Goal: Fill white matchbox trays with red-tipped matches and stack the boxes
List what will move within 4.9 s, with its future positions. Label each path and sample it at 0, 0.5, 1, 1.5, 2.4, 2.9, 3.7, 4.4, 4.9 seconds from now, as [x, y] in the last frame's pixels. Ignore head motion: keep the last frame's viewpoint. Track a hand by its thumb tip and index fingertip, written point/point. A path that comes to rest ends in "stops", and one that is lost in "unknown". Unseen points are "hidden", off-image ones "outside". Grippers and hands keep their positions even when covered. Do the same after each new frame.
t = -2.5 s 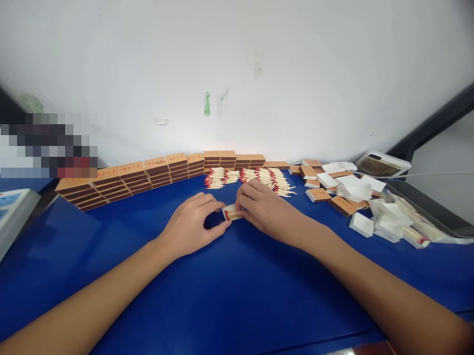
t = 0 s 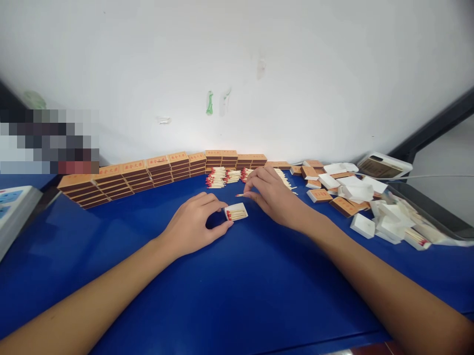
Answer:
red-tipped match: hidden hidden [253, 185] [249, 188] [235, 210] hidden hidden hidden hidden
red-tipped match: hidden hidden hidden hidden hidden [248, 192] [239, 200] [235, 211] hidden
right hand: [246, 191]/[246, 195] [249, 190]/[247, 194] [257, 184]/[258, 186] [253, 187]/[256, 190] [238, 208]/[240, 211] [248, 192]/[250, 193] [244, 197]/[246, 201] [238, 207]/[240, 211] [251, 187]/[248, 184]

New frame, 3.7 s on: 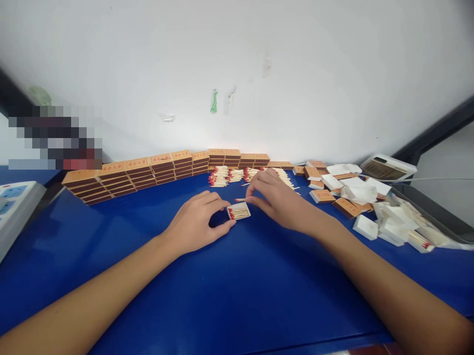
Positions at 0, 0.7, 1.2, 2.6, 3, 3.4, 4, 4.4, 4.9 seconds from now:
red-tipped match: [241, 199] [237, 210] hidden hidden hidden hidden hidden hidden hidden
red-tipped match: hidden hidden hidden [251, 182] [251, 184] [238, 208] hidden hidden hidden
right hand: [247, 196]/[249, 200] [240, 206]/[242, 210] [254, 186]/[251, 183] [257, 185]/[257, 187] [257, 184]/[259, 187] [241, 209]/[242, 213] [252, 187]/[252, 185] [258, 183]/[259, 185] [258, 183]/[260, 185]

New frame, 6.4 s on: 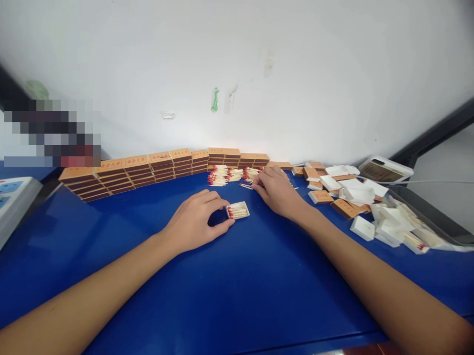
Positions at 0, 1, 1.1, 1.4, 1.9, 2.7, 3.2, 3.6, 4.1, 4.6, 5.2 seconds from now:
red-tipped match: hidden hidden hidden [251, 182] [251, 182] [237, 206] [236, 209] [237, 208] hidden hidden hidden
right hand: [254, 183]/[255, 188] [248, 194]/[248, 198] [254, 185]/[252, 189] [258, 181]/[257, 184] [255, 181]/[254, 185] [240, 206]/[239, 210] [240, 207]/[241, 209] [242, 207]/[243, 209] [241, 209]/[240, 213] [241, 209]/[244, 211] [269, 177]/[272, 182]

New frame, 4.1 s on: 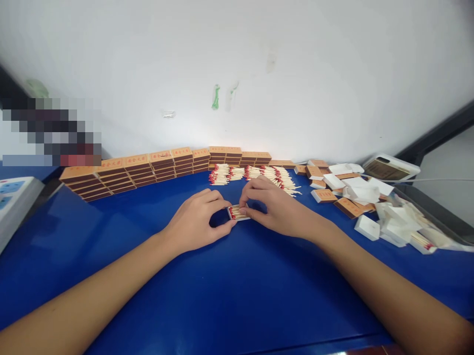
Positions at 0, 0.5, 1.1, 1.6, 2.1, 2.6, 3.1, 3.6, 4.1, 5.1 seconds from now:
right hand: [243, 209]/[241, 212] [242, 209]/[246, 211] [271, 176]/[274, 181] [282, 194]/[291, 195] [281, 200]/[289, 201] [284, 200]/[290, 200] [290, 196]/[292, 196] [292, 196]/[292, 197] [291, 196]/[291, 197] [284, 200]/[292, 199]

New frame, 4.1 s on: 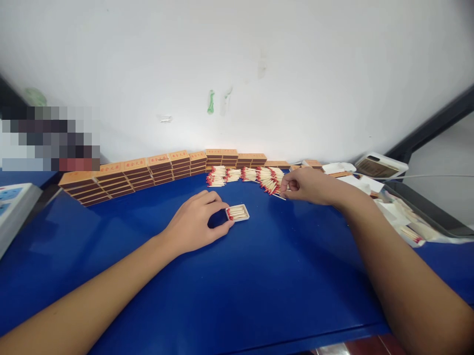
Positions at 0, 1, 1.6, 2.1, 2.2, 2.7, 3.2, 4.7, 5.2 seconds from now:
red-tipped match: [279, 197] [277, 198] [276, 198] [263, 196] [251, 204] [236, 214] [237, 213] hidden hidden
right hand: [287, 195]/[287, 197] [280, 200]/[288, 199] [279, 200]/[286, 200] [264, 198]/[270, 202] [254, 203]/[258, 207] [246, 217]/[245, 220] [245, 215]/[245, 218] [280, 195]/[284, 197] [280, 195]/[282, 197]

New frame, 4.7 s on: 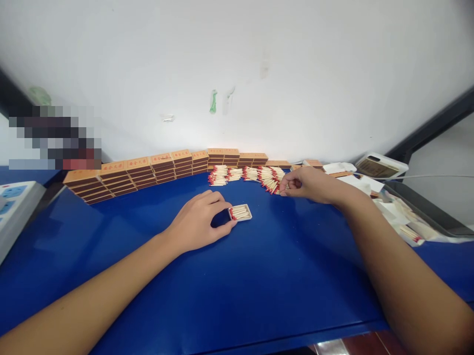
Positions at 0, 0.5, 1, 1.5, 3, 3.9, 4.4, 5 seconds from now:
red-tipped match: [280, 193] [280, 193] [277, 192] [238, 214] hidden hidden hidden hidden
red-tipped match: hidden hidden hidden hidden [250, 181] [252, 191] [251, 192] [239, 209]
right hand: [281, 194]/[285, 196] [281, 194]/[283, 196] [279, 195]/[283, 197] [248, 216]/[245, 219] [254, 181]/[254, 184] [253, 183]/[253, 186] [253, 189]/[256, 193] [244, 208]/[245, 212]

